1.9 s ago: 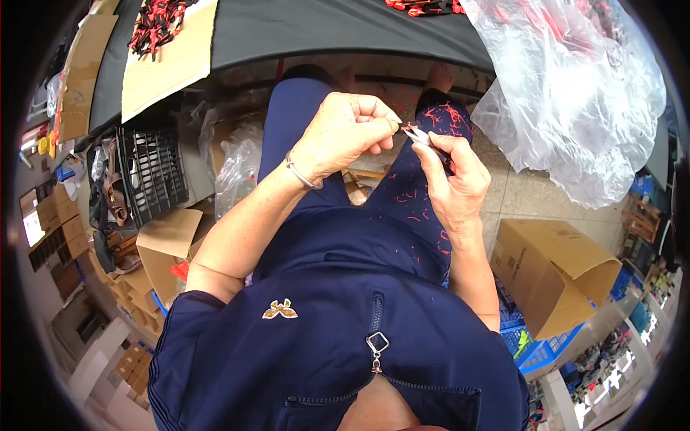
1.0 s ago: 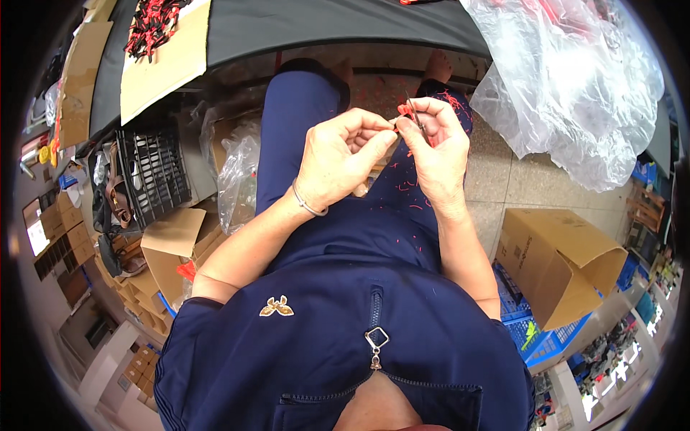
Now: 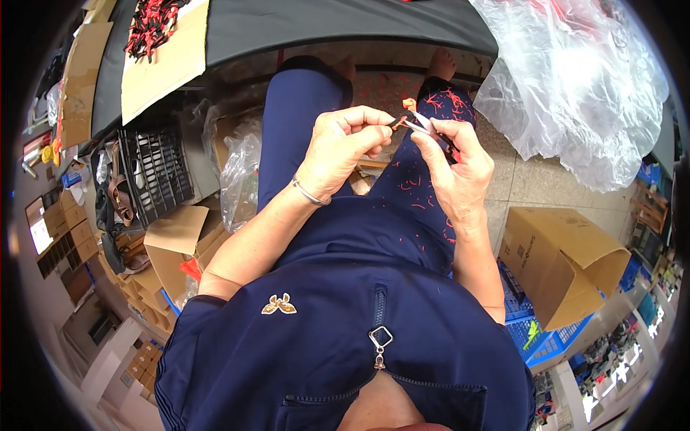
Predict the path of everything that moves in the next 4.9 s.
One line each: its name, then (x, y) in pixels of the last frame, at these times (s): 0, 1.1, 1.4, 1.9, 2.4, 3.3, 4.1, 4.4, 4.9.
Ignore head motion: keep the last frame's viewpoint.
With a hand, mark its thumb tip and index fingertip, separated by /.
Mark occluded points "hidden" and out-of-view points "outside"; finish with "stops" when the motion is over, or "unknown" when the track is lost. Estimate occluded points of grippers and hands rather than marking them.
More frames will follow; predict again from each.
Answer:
small metal thread snips: (433, 134) (424, 136) (426, 135) (427, 135) (453, 120) (429, 141) (427, 123) (421, 117) (414, 127)
small red and black plastic part: (404, 113) (404, 119) (405, 121) (409, 120) (411, 123) (407, 119) (294, 27) hidden hidden
left hand: (385, 130)/(390, 126) (384, 129)/(393, 127) (383, 134)/(392, 134) (390, 133)/(398, 133) (392, 138)/(397, 135) (391, 135)/(397, 132) (281, 49)/(288, 40) outside outside
right hand: (418, 138)/(435, 128) (412, 141)/(428, 131) (413, 142)/(427, 136) (410, 138)/(422, 124) (437, 115)/(441, 112) (416, 145)/(431, 140) (411, 128)/(424, 114) (414, 119)/(413, 115) (408, 128)/(404, 114)

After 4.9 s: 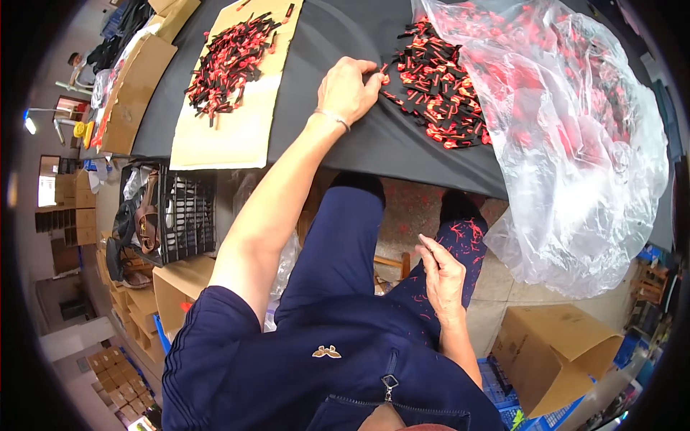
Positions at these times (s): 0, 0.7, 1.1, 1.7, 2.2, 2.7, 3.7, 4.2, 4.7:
small metal thread snips: (430, 251) (458, 239) (456, 255) (465, 256) (450, 258) (454, 259) (449, 276) (450, 271) (445, 270)
small red and black plastic part: (383, 70) (416, 162) (432, 242) (431, 256) stops
left hand: (378, 76)/(371, 68) (403, 170)/(412, 163) (416, 246)/(429, 239) (413, 262)/(422, 253) (415, 263)/(424, 255) (421, 271)/(424, 253) (418, 262)/(422, 259) stops
right hand: (426, 251)/(424, 238) (445, 242)/(461, 229) (441, 259)/(464, 250) (454, 261)/(462, 255) (444, 264)/(452, 260) (440, 261)/(452, 244) (440, 277)/(457, 273) stops

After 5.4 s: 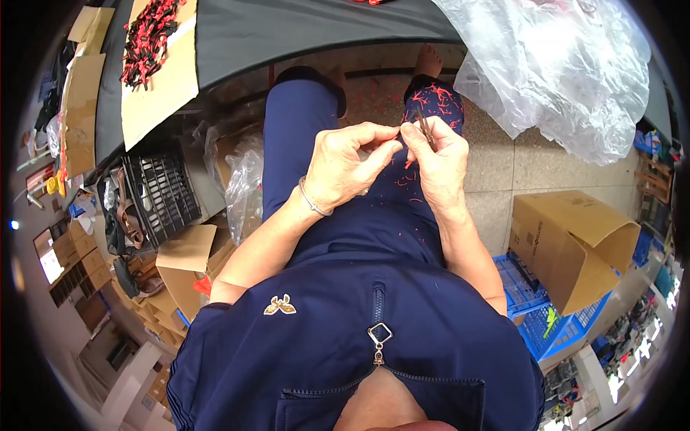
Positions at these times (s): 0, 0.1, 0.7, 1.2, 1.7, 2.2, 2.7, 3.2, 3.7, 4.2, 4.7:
small metal thread snips: (425, 128) (428, 123) (414, 118) (424, 108) (410, 106) (418, 109) (412, 100) (412, 119) (424, 111) (414, 112) (416, 108)
small red and black plastic part: (400, 130) (397, 131) (380, 114) (195, 30) hidden hidden hidden hidden hidden hidden hidden
small red and black plastic part: hidden hidden hidden hidden outside outside (391, 84) (404, 102) (394, 93) (401, 99) (402, 113)
left hand: (393, 144)/(392, 132) (388, 143)/(387, 135) (369, 122)/(379, 115) (196, 41)/(202, 38) outside (288, 6)/(287, 6) (362, 91)/(368, 91) (375, 111)/(381, 110) (371, 104)/(377, 102) (379, 109)/(383, 110) (381, 125)/(380, 117)
right hand: (404, 126)/(407, 136) (405, 127)/(406, 135) (403, 125)/(418, 115) (415, 111)/(421, 105) (401, 108)/(405, 101) (408, 113)/(414, 108) (398, 106)/(419, 89) (402, 123)/(421, 111) (416, 118)/(426, 111) (410, 117)/(419, 116) (400, 112)/(408, 93)

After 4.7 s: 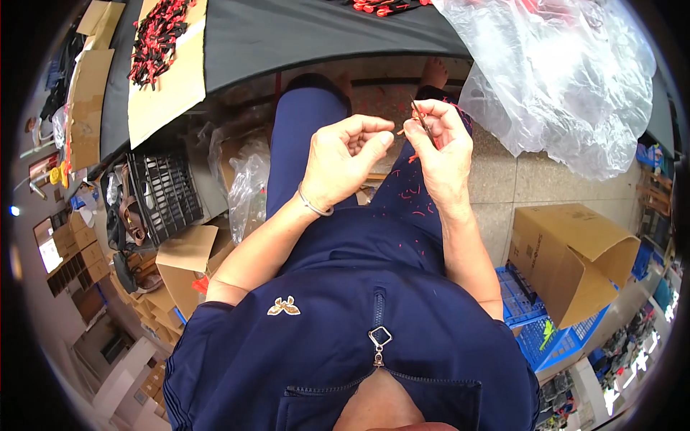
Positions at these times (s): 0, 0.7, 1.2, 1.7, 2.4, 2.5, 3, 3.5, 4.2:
small metal thread snips: (423, 122) (423, 141) (412, 136) (431, 122) (427, 130) (425, 128) (431, 116) (441, 115) (444, 133)
small red and black plastic part: hidden hidden hidden hidden outside outside outside (417, 97) (416, 115)
left hand: (387, 137)/(387, 129) (390, 137)/(393, 135) (387, 133)/(390, 132) (191, 45)/(200, 33) outside outside (306, 3)/(312, 6) (384, 112)/(394, 102) (390, 123)/(399, 121)
right hand: (407, 125)/(416, 107) (413, 145)/(429, 139) (409, 139)/(422, 136) (426, 127)/(431, 122) (416, 132)/(424, 126) (416, 130)/(424, 125) (422, 119)/(429, 115) (428, 121)/(452, 110) (429, 135)/(454, 124)

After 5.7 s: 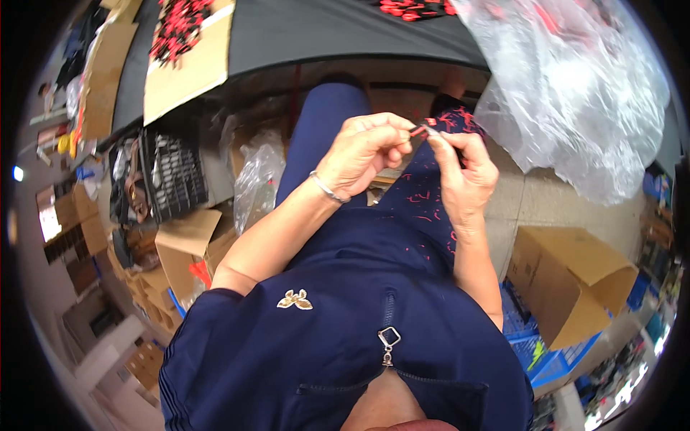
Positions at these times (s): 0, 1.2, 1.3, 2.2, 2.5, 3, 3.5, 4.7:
small metal thread snips: (440, 139) (424, 146) (423, 149) (416, 154) (427, 147) (431, 139) (441, 143) (446, 148)
small red and black plastic part: (423, 127) (405, 132) (410, 131) (395, 136) (401, 143) (417, 142) (409, 138) (295, 37)
left hand: (403, 132)/(413, 130) (398, 147)/(401, 147) (393, 146)/(397, 146) (381, 150)/(388, 147) (384, 154)/(392, 155) (400, 160)/(399, 156) (391, 154)/(396, 152) (288, 61)/(293, 53)
right hand: (435, 141)/(446, 137) (421, 139)/(423, 144) (419, 138)/(421, 142) (408, 160)/(424, 151) (420, 152)/(432, 148) (410, 137)/(422, 123) (430, 153)/(447, 140) (436, 148)/(443, 147)

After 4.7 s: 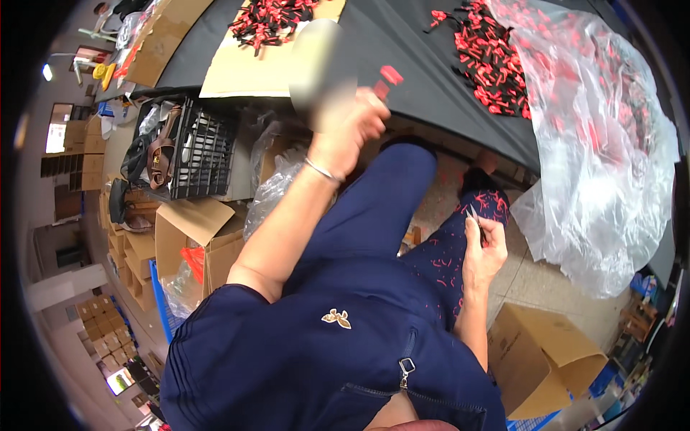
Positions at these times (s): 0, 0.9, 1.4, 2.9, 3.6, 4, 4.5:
small metal thread snips: (477, 223) (471, 215) (485, 210) (483, 223) (491, 217) (488, 217) (474, 230)
small red and black plastic part: (436, 20) (436, 25) (474, 149) (486, 211) (478, 221) (477, 221) (484, 216)
left hand: (373, 102)/(378, 96) (421, 27)/(416, 21) (446, 156)/(451, 150) (453, 205)/(455, 209) (463, 229)/(461, 214) (461, 219)/(459, 212) (458, 207)/(455, 212)
right hand: (469, 221)/(475, 221) (465, 218)/(471, 217) (474, 211)/(486, 208) (472, 223)/(489, 223) (476, 212)/(473, 222) (473, 216)/(471, 222) (469, 232)/(476, 234)

